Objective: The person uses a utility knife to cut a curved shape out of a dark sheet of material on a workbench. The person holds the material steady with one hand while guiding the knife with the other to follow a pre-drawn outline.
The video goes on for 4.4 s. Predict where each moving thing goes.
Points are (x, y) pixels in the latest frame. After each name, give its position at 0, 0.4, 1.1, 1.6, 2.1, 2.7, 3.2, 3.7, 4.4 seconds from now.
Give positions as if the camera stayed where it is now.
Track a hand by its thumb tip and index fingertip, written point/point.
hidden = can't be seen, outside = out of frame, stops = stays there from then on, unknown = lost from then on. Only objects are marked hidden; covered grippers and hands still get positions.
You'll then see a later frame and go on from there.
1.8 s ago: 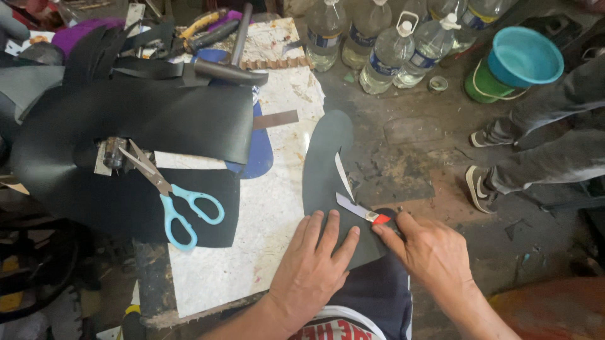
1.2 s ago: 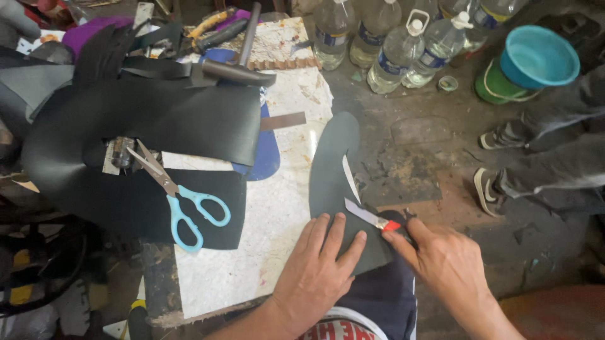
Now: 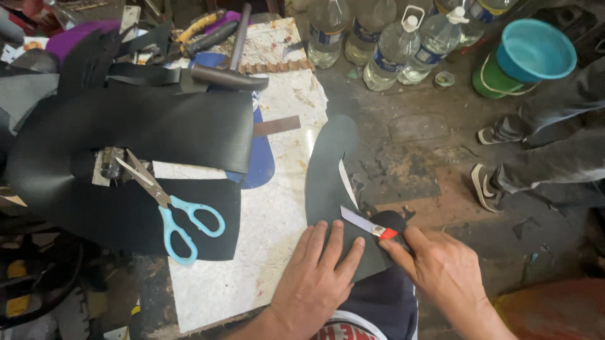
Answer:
red and black utility knife: (387, 233) (382, 227) (377, 220) (378, 221) (370, 209) (372, 205) (378, 189) (374, 200) (413, 214)
left hand: (351, 282)/(362, 241) (352, 274)/(361, 240) (351, 282)/(362, 239) (351, 287)/(362, 240) (352, 285)/(361, 239) (351, 287)/(362, 239) (356, 288)/(361, 240) (361, 294)/(355, 241) (350, 295)/(356, 238)
right hand: (386, 243)/(419, 253) (381, 239)/(414, 245) (375, 230)/(408, 238) (375, 230)/(406, 237) (368, 217)/(401, 226) (371, 213)/(403, 223) (366, 214)/(374, 219) (362, 224)/(363, 223) (415, 227)/(410, 228)

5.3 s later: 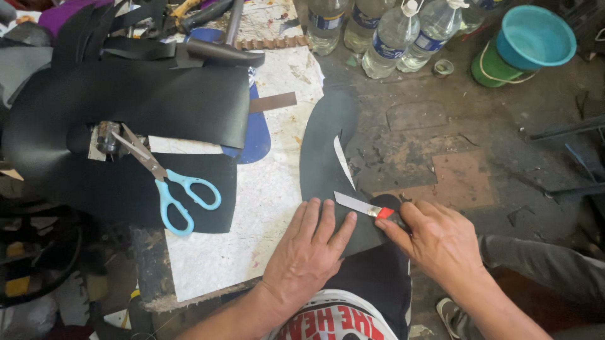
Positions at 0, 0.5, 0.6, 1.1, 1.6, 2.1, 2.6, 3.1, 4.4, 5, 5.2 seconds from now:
red and black utility knife: (383, 213) (378, 210) (382, 212) (382, 209) (386, 214) (380, 209) (377, 206) (377, 208) (376, 204) (387, 164) (374, 176)
left hand: (339, 252)/(353, 214) (338, 250)/(354, 214) (338, 243)/(354, 214) (341, 258)/(355, 214) (342, 260)/(354, 215) (341, 258)/(355, 213) (338, 238)/(353, 212) (341, 253)/(353, 212) (340, 258)/(354, 213) (341, 262)/(353, 216) (342, 264)/(349, 215)
right hand: (381, 222)/(412, 227) (376, 220)/(408, 222) (380, 220)/(414, 226) (380, 218)/(413, 224) (382, 222)/(415, 229) (377, 218)/(409, 223) (374, 216)/(406, 221) (374, 216)/(407, 226) (374, 213)/(405, 220) (382, 172)/(407, 193) (362, 198)/(365, 202)

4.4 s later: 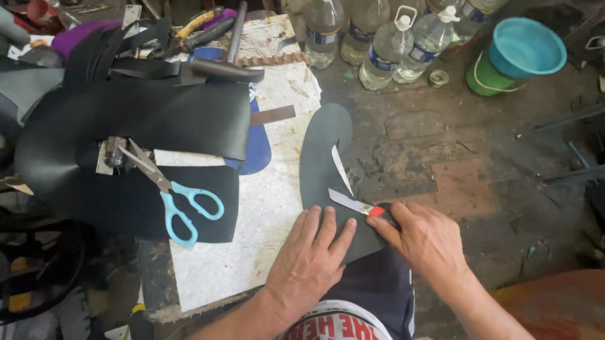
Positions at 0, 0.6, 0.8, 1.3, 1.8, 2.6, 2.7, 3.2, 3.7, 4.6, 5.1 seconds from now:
red and black utility knife: (374, 212) (384, 172) (372, 184) (361, 177) (352, 176) (374, 177) (382, 183) (383, 219) (380, 215) (374, 209) (375, 210)
curved dark grey leather piece: (326, 188) (329, 193) (329, 193) (332, 192) (330, 190) (335, 200) (334, 200) (334, 199) stops
left hand: (341, 265)/(352, 220) (342, 270)/(352, 223) (343, 272)/(348, 222) (346, 271)/(350, 221) (342, 267)/(347, 219) (324, 275)/(347, 224) (321, 268)/(347, 225) (319, 256)/(353, 224) (324, 262)/(355, 221) (325, 260)/(355, 222) (328, 264)/(354, 221)
right hand: (373, 221)/(403, 227) (379, 180)/(405, 199) (361, 206)/(363, 210) (361, 204)/(370, 211) (357, 200)/(373, 206) (363, 201)/(368, 209) (370, 201)/(381, 212) (381, 229)/(415, 237) (378, 225)/(410, 232) (371, 220)/(404, 225) (373, 220)/(405, 228)

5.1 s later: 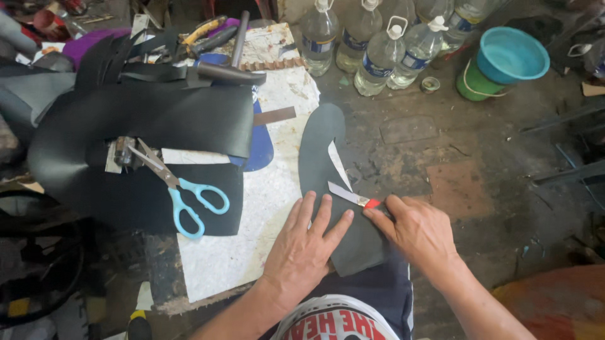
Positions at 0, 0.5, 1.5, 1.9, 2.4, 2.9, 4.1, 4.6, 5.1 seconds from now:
red and black utility knife: (371, 203) (370, 169) (362, 184) (382, 139) (464, 191) (418, 209) (375, 210) (373, 209) (371, 205)
curved dark grey leather piece: (329, 189) (330, 191) (325, 300) outside (399, 143) (338, 208) (327, 193) stops
left hand: (327, 255)/(351, 212) (328, 239)/(351, 218) outside (375, 299)/(408, 331) (307, 147)/(364, 131) (324, 260)/(347, 222) (320, 249)/(349, 213) stops
right hand: (369, 213)/(399, 220) (373, 184)/(386, 191) (368, 190)/(387, 192) (380, 149)/(380, 149) (464, 192)/(454, 205) (410, 229)/(411, 215) (372, 218)/(395, 220) (370, 217)/(391, 216) (367, 212)/(394, 218)

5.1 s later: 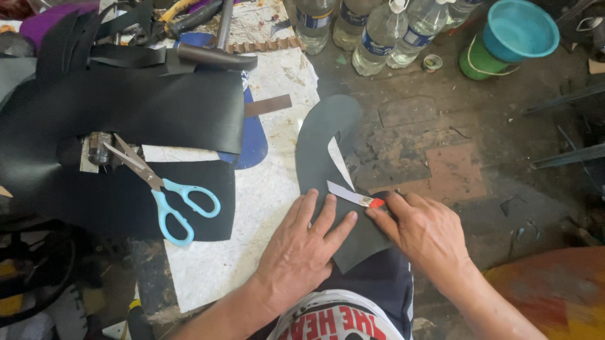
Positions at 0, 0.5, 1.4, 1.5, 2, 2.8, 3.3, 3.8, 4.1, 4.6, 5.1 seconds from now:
red and black utility knife: (374, 203) (397, 191) (373, 200) (372, 198) (372, 195) (369, 193) (370, 193) (365, 186) (375, 192) (369, 185) (360, 176)
right hand: (370, 211)/(400, 217) (394, 200)/(411, 193) (369, 209)/(394, 210) (369, 206)/(390, 205) (369, 203)/(391, 203) (365, 201)/(391, 203) (366, 201)/(393, 204) (361, 195)/(388, 195) (373, 200)/(395, 198) (365, 196)/(394, 197) (357, 185)/(386, 190)

